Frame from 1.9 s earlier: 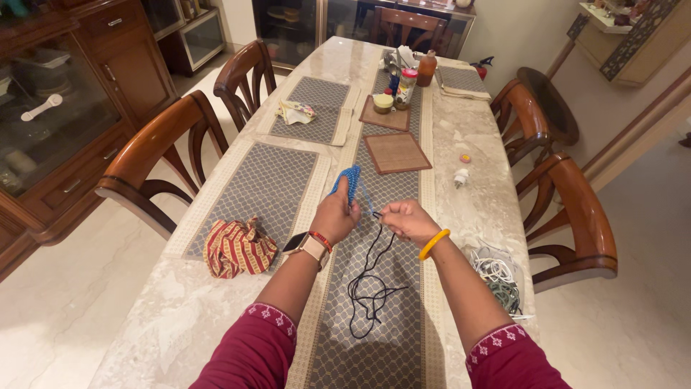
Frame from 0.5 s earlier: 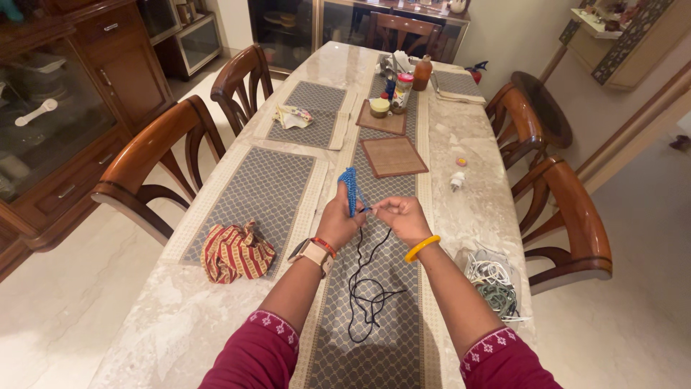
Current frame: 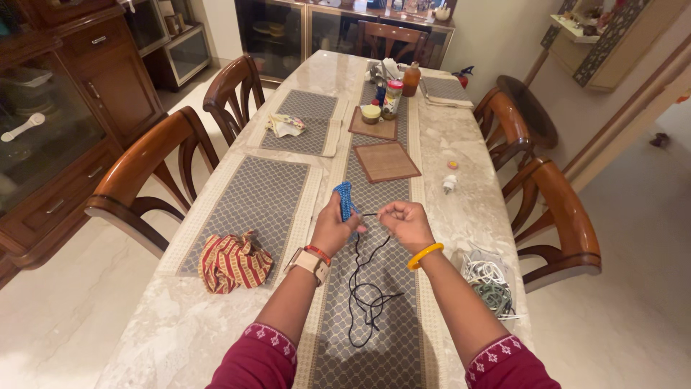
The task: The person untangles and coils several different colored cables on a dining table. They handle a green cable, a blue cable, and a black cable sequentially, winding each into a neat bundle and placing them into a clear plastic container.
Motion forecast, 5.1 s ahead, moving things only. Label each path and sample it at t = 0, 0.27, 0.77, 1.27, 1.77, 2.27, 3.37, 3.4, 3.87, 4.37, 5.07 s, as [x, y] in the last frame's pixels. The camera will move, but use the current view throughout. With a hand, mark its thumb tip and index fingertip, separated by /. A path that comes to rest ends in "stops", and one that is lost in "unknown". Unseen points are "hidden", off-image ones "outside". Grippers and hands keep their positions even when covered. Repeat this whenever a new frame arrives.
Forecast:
blue cable: [344, 200] [335, 198] [366, 202] [363, 232] [400, 260] [441, 269] [497, 276] [498, 276] stops
black cable: [366, 294] [367, 294] [382, 310] [382, 310] [382, 310] [382, 310] [382, 310] [382, 310] [382, 310] [382, 310] [375, 308]
left hand: [357, 216]/[352, 199] [346, 211]/[337, 187] [375, 215]/[366, 192] [376, 242]/[364, 222] [388, 243]/[397, 254] [442, 261]/[442, 261] [489, 275]/[480, 261] [488, 275]/[480, 261] [475, 273]/[474, 265] [402, 268]/[398, 261] [348, 283]/[345, 278]
right hand: [381, 218]/[379, 218] [379, 230]/[377, 228] [393, 262]/[388, 242] [380, 255]/[380, 246] [400, 258]/[395, 254] [443, 267]/[438, 265] [497, 276]/[501, 274] [497, 276]/[501, 274] [510, 270]/[516, 266] [497, 249]/[496, 250] [421, 236]/[421, 236]

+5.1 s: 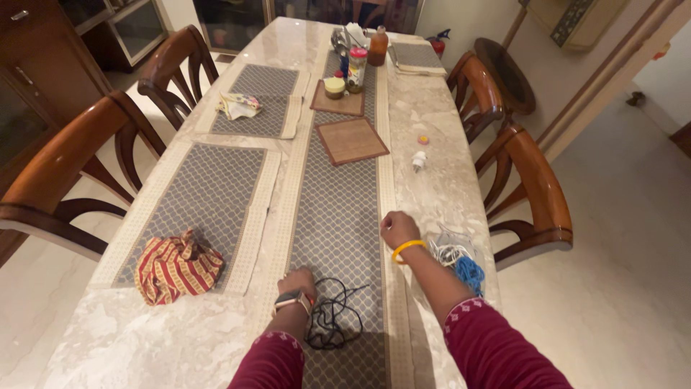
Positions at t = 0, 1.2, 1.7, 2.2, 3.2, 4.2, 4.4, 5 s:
black cable: [333, 313] [354, 247] [381, 248] [339, 250] [337, 256] [337, 283] [348, 286] [345, 269]
left hand: [306, 284]/[304, 278] [310, 167]/[306, 169] [281, 163]/[279, 167] [323, 163]/[325, 168] [333, 173]/[346, 177] [327, 183]/[334, 181] [336, 178]/[352, 189] [320, 161]/[325, 153]
right hand: [384, 227]/[385, 227] [369, 146]/[371, 151] [405, 153]/[407, 159] [328, 178]/[323, 170] [339, 162]/[341, 158] [330, 187]/[332, 183] [338, 176]/[342, 173] [339, 197]/[336, 200]

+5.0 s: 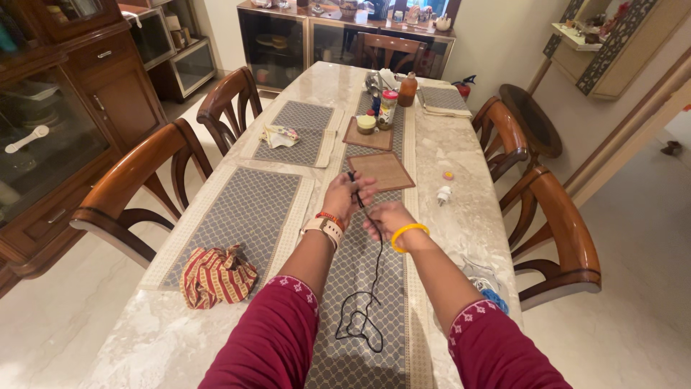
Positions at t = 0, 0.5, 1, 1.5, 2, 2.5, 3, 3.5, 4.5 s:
black cable: [377, 270] [378, 255] [385, 238] [377, 244] [381, 224] [359, 202] [372, 205] [360, 190] [363, 191]
left hand: [355, 180]/[360, 174] [368, 202]/[377, 199] [361, 186]/[373, 189] [359, 190]/[367, 184] [367, 185]/[381, 198] [355, 175]/[365, 180] [360, 165]/[387, 196] [350, 161]/[365, 169] [341, 159]/[369, 171]
right hand: [370, 214]/[367, 216] [371, 191]/[373, 186] [381, 196]/[380, 198] [362, 213]/[365, 218] [377, 183]/[381, 191] [363, 216]/[365, 222] [383, 185]/[384, 194] [363, 216]/[367, 223] [369, 217]/[370, 225]

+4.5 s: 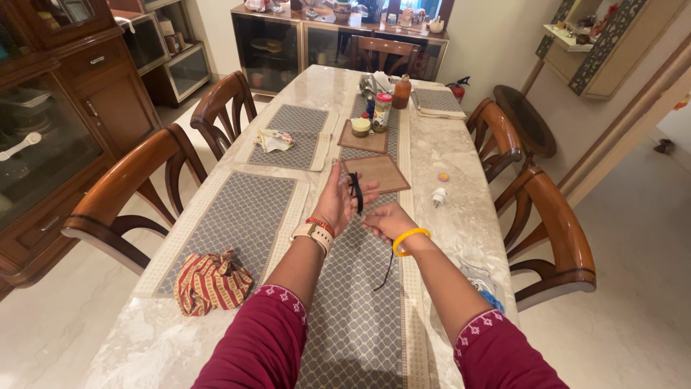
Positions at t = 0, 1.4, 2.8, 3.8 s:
black cable: [356, 194] [407, 224] [480, 300] [495, 314]
left hand: [334, 162]/[363, 174] [408, 213]/[411, 212] [473, 301]/[464, 288] [348, 254]/[337, 250]
right hand: [364, 220]/[365, 228] [414, 217]/[414, 215] [487, 300]/[493, 297] [405, 258]/[410, 252]

